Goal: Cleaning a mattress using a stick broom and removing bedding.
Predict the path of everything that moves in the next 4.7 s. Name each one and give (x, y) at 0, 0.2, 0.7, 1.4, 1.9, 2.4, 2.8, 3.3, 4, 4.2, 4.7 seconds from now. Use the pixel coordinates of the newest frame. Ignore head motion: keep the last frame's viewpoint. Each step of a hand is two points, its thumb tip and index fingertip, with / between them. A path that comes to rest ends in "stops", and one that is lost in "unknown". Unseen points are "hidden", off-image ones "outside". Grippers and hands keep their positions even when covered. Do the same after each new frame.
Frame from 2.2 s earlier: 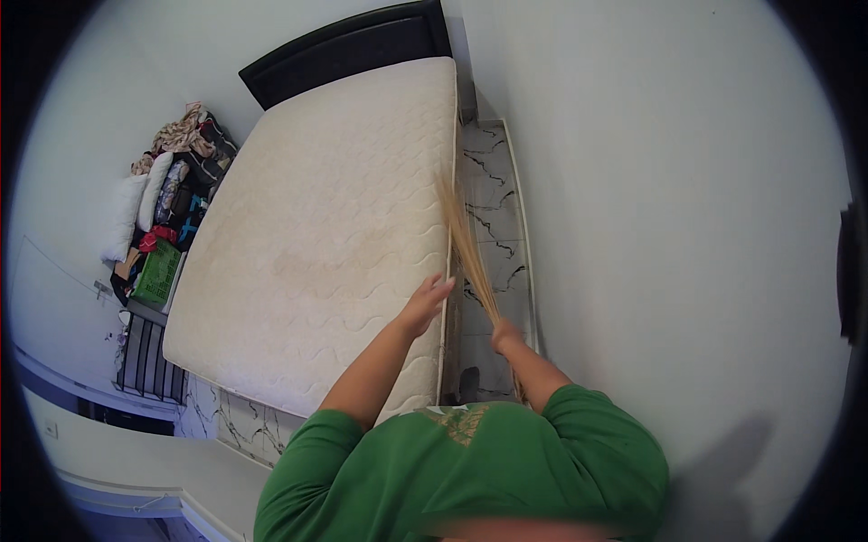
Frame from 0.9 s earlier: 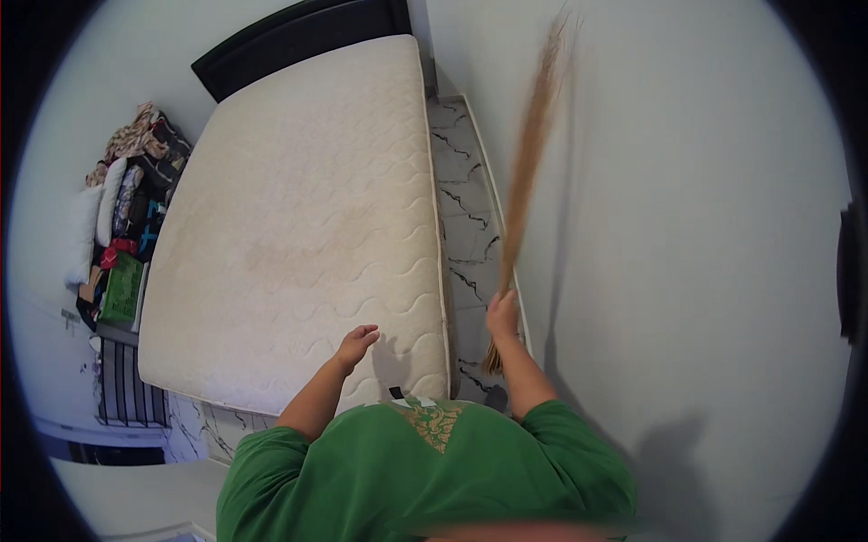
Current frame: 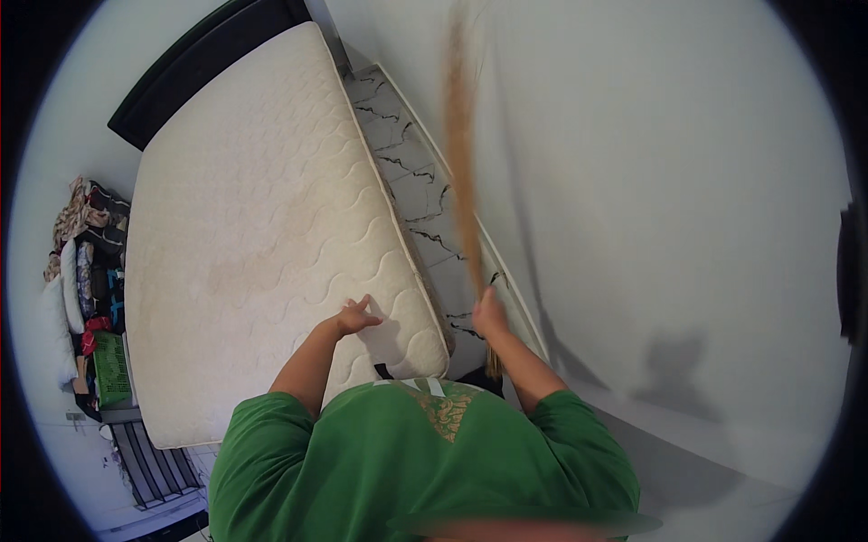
straw stick broom: (465, 210) (475, 271) (480, 272) (445, 308) (465, 337) (497, 372) (482, 394) (497, 412) (473, 366) (450, 438) (387, 435)
left hand: (382, 322)/(365, 295) (382, 325)/(366, 295) (386, 332)/(366, 293) (383, 325)/(372, 287) (379, 333)/(371, 285) (366, 332)/(369, 289) (361, 343)/(364, 308) (333, 377)/(339, 339) (306, 394)/(315, 365) (307, 394)/(314, 363) (261, 397)/(268, 370)
right hand: (485, 304)/(492, 294) (486, 309)/(492, 299) (499, 331)/(505, 322) (489, 371)/(495, 364) (494, 391)/(502, 386) (502, 407)/(510, 399) (493, 431)/(501, 423) (497, 446)/(507, 439) (445, 450)/(461, 446) (438, 461)/(453, 456) (366, 446)/(375, 443)

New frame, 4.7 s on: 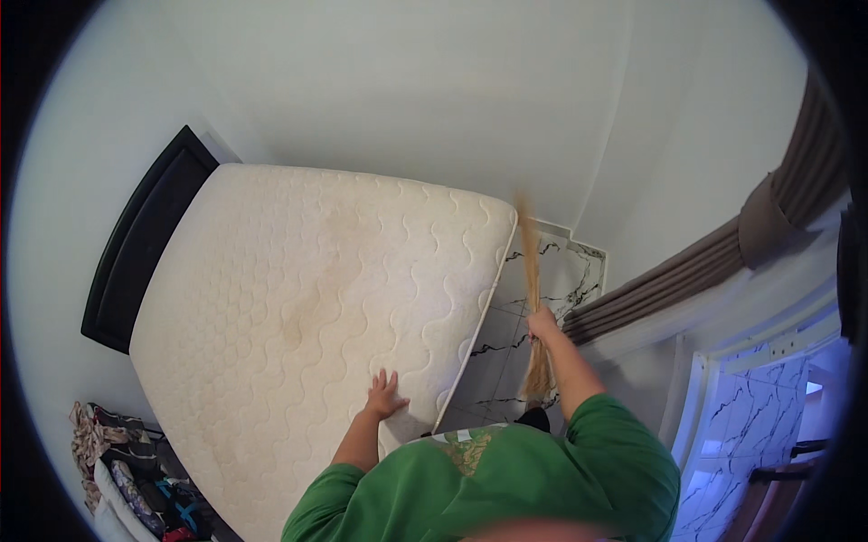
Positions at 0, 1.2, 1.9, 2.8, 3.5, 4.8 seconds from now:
straw stick broom: (533, 291) (506, 342) (537, 286) (514, 346) (523, 375) (532, 405)
left hand: (412, 401)/(399, 369) (385, 432)/(364, 403) (382, 454)/(357, 424) (388, 453)/(363, 422) (377, 500)/(358, 473) (384, 527)/(367, 500)
right hand: (531, 320)/(533, 316) (503, 356)/(510, 352) (500, 361)/(504, 360) (499, 397)/(507, 391) (477, 443)/(488, 434) (475, 471)/(486, 466)

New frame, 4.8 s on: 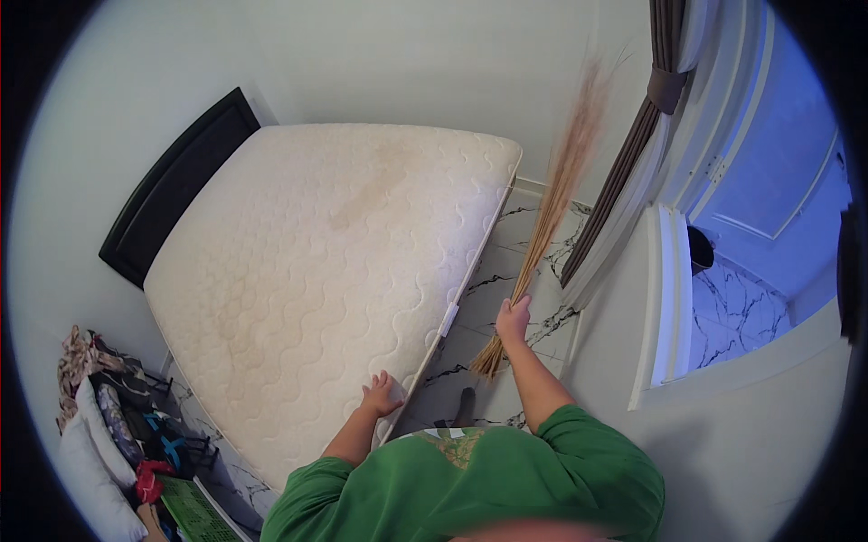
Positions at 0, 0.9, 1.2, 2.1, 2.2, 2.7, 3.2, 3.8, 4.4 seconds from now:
straw stick broom: (544, 233) (566, 254) (490, 337) (448, 361) (483, 338) (508, 338) (446, 398) (441, 426) (461, 460)
left hand: (405, 406)/(390, 376) (382, 410)/(371, 394) (377, 418)/(368, 401) (299, 522)/(298, 511) (297, 520)/(296, 510) (303, 476)/(304, 464) (310, 480)/(311, 468) (301, 495)/(303, 483) (280, 531)/(283, 520)
right hand: (502, 309)/(511, 305) (513, 333)/(517, 335) (479, 353)/(484, 357) (426, 397)/(430, 395) (440, 391)/(448, 387) (453, 410)/(460, 407) (444, 414)/(448, 413) (423, 442)/(425, 437) (397, 497)/(403, 495)

